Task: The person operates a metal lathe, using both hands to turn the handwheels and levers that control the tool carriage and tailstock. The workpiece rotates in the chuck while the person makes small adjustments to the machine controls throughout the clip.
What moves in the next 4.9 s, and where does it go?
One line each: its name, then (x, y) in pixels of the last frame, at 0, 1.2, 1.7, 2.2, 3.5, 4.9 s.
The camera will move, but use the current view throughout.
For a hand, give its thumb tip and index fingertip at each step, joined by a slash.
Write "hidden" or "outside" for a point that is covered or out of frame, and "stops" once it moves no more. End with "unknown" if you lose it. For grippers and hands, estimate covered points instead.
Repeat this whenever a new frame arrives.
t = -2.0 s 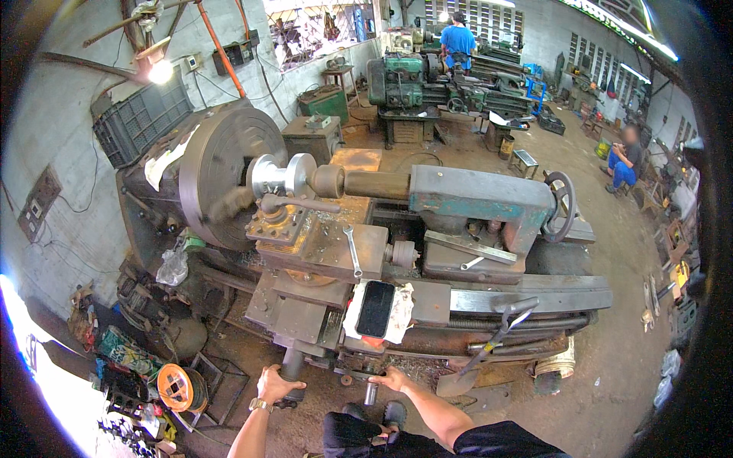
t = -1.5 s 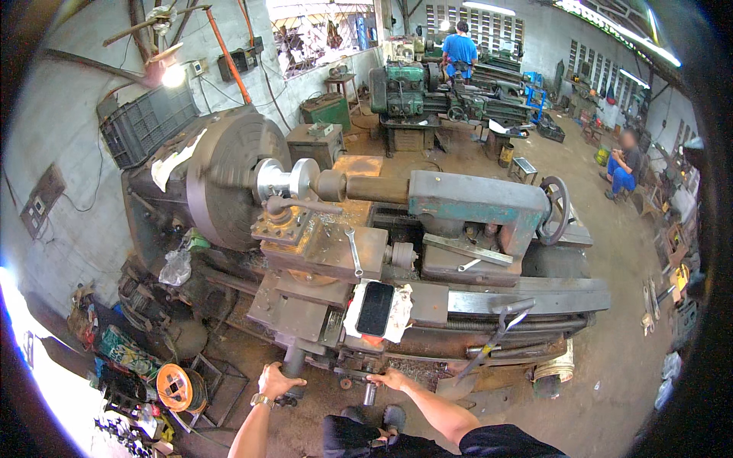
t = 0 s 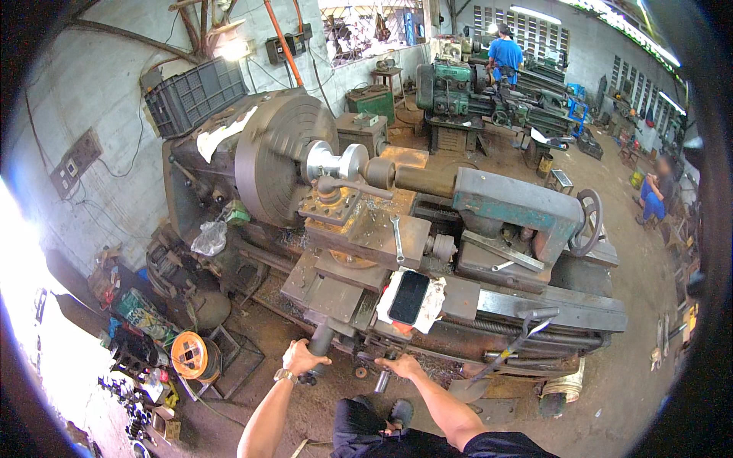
right hand: (376, 363)/(389, 362) (379, 365)/(390, 365) (381, 364)/(386, 359) (382, 366)/(392, 368) (387, 371)/(398, 376) (390, 369)/(394, 372)

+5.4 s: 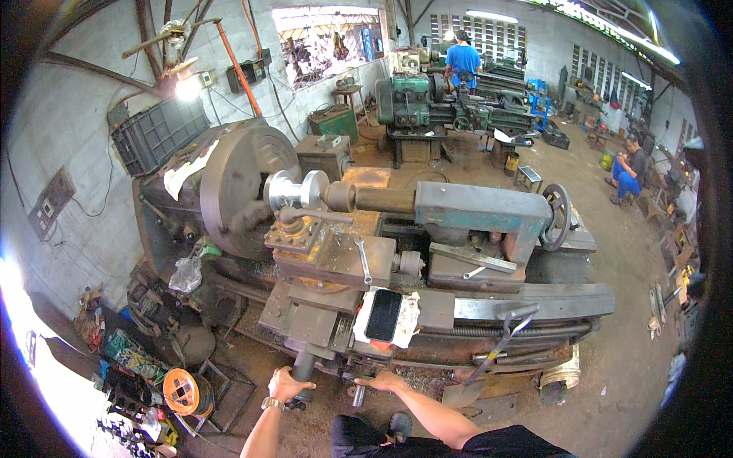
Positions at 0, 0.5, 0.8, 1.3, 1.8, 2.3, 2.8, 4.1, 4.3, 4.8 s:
right hand: (356, 384)/(376, 369) (356, 379)/(374, 383) (358, 379)/(376, 383) (361, 380)/(372, 383) (365, 381)/(374, 381) (365, 382)/(377, 381) (367, 383)/(378, 383) (373, 386)/(383, 388) stops

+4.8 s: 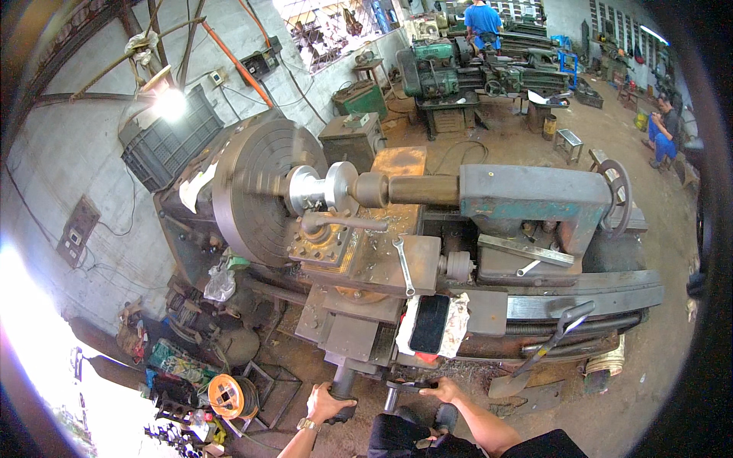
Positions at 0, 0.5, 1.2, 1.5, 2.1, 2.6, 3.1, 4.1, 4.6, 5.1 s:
right hand: (421, 394)/(426, 389) (422, 393)/(424, 386) (422, 388)/(427, 383) (402, 388)/(418, 376) (401, 387)/(417, 377) (405, 387)/(422, 376) (407, 390)/(427, 388) (415, 392)/(434, 387) stops

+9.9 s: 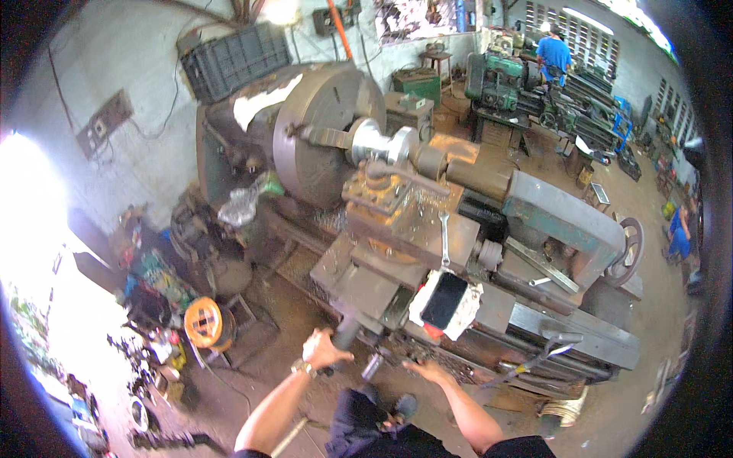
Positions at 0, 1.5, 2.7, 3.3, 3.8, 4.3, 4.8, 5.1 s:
dark cross-slide handwheel: (334, 358) (336, 350) (340, 343) stops
right hand: (405, 365)/(415, 362) (401, 356)/(417, 358) (409, 353)/(417, 353) (411, 354)/(419, 357) (414, 353)/(422, 360) stops

